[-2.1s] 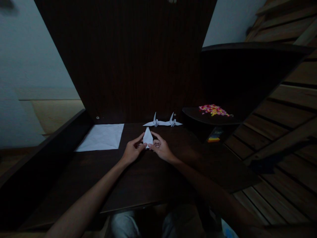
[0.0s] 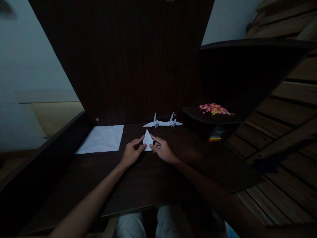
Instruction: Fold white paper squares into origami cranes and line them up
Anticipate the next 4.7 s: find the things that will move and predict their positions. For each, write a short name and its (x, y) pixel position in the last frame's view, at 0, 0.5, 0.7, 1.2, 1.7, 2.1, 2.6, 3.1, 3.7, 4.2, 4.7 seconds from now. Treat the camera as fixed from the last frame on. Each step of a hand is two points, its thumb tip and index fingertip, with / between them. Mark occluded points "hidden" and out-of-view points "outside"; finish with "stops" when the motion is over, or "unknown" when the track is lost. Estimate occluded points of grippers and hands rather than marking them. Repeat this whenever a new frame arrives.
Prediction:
right hand: (149, 146)/(148, 134) (150, 146)/(148, 134) (149, 146)/(148, 134) (151, 144)/(149, 134) (152, 141)/(150, 135) (151, 143)/(149, 138) (150, 144)/(149, 139) (152, 142)/(150, 138) (150, 148)/(146, 145) (148, 150)/(147, 143) (151, 144)/(152, 137)

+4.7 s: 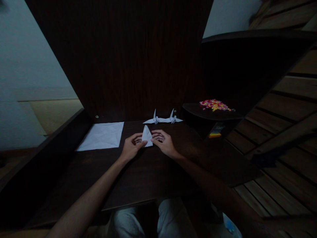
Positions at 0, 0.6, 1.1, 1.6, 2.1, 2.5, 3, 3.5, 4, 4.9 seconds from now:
left hand: (148, 142)/(146, 135) (147, 143)/(144, 129) (147, 141)/(146, 136) (143, 139)/(145, 140) (146, 141)/(144, 139) (147, 139)/(146, 137) (147, 139)/(149, 137) (146, 139)/(145, 131) (146, 139)/(143, 130) (146, 139)/(143, 140)
right hand: (151, 140)/(152, 133) (151, 139)/(151, 131) (151, 140)/(150, 129) (152, 139)/(150, 139) (150, 141)/(154, 131) (149, 141)/(150, 132) (151, 140)/(148, 138) (152, 139)/(154, 129) (151, 138)/(149, 130) (149, 141)/(148, 141)

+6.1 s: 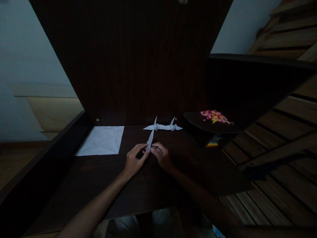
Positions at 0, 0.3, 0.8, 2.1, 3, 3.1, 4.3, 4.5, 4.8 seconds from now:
white origami crane: (150, 144) (152, 144) (147, 150) (148, 152) (147, 151) (147, 151) (150, 151) stops
left hand: (148, 152)/(149, 146) (147, 151)/(150, 146) (148, 150)/(146, 142) (149, 154)/(148, 149) (149, 153)/(146, 150) (148, 153)/(147, 150) (149, 154)/(143, 145) (151, 155)/(149, 156) (152, 154)/(151, 157)

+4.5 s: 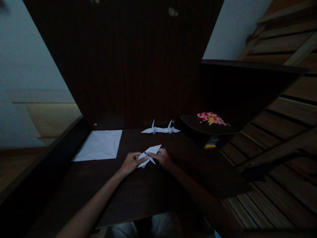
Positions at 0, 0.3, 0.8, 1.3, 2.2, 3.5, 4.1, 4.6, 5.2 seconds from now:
white origami crane: (149, 155) (149, 156) (150, 155) (150, 154) (150, 154) (152, 145) (175, 136) stops
left hand: (149, 158)/(147, 159) (149, 158)/(149, 161) (150, 158)/(148, 162) (149, 157)/(147, 162) (147, 158)/(145, 163) (139, 147)/(140, 149) (129, 146)/(129, 143) (123, 146)/(121, 142) (118, 146)/(115, 145)
right hand: (148, 154)/(148, 153) (149, 154)/(150, 155) (151, 151)/(152, 153) (152, 148)/(153, 150) (153, 149)/(154, 150) (158, 147)/(158, 152) (179, 137)/(179, 141) (176, 137)/(176, 140) (175, 138)/(179, 141)

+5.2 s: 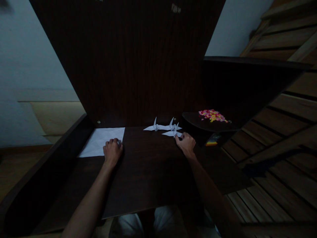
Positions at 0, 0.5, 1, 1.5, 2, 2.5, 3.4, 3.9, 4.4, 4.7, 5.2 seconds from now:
white paper square: (103, 142) (103, 142) (102, 141) (122, 135) (145, 143) (149, 141) (150, 144) (147, 152) (149, 155) (149, 159) (144, 154)
left hand: (121, 143)/(118, 142) (121, 142)/(118, 145) (121, 143)/(117, 145) (136, 146)/(136, 146) (156, 159)/(158, 158) (134, 140)/(129, 134) (139, 145)/(137, 144) (142, 146)/(140, 146) (138, 140)/(141, 144) (145, 148)/(144, 148) (138, 143)/(137, 142)
right hand: (177, 135)/(181, 138) (160, 144)/(163, 151) (155, 148)/(160, 152) (155, 144)/(158, 148) (153, 147)/(153, 143) (161, 143)/(160, 138) (165, 136)/(159, 137) (155, 151)/(151, 141) (152, 155)/(153, 152) (151, 151)/(153, 154) (153, 152)/(155, 154)

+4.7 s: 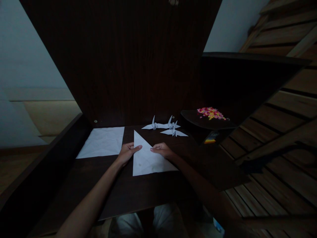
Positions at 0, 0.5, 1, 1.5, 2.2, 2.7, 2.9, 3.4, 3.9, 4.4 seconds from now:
white paper square: (148, 158) (142, 153) (140, 145) (147, 152) (152, 158) (149, 158) (148, 154) (149, 153) (149, 141) (152, 142)
left hand: (143, 147)/(142, 147) (137, 142)/(136, 142) (137, 143)/(135, 140) (139, 149)/(140, 149) (145, 154)/(149, 149) (147, 156)/(146, 154) (145, 152)/(144, 153) (144, 159)/(144, 147) (146, 156)/(145, 141) (150, 157)/(148, 143)
right hand: (150, 150)/(152, 152) (152, 151)/(153, 153) (152, 147)/(153, 150) (153, 141)/(150, 149) (153, 150)/(153, 150) (152, 153)/(152, 152) (154, 151)/(154, 150) (155, 149)/(156, 150) (158, 140)/(156, 141) (153, 144)/(153, 142)

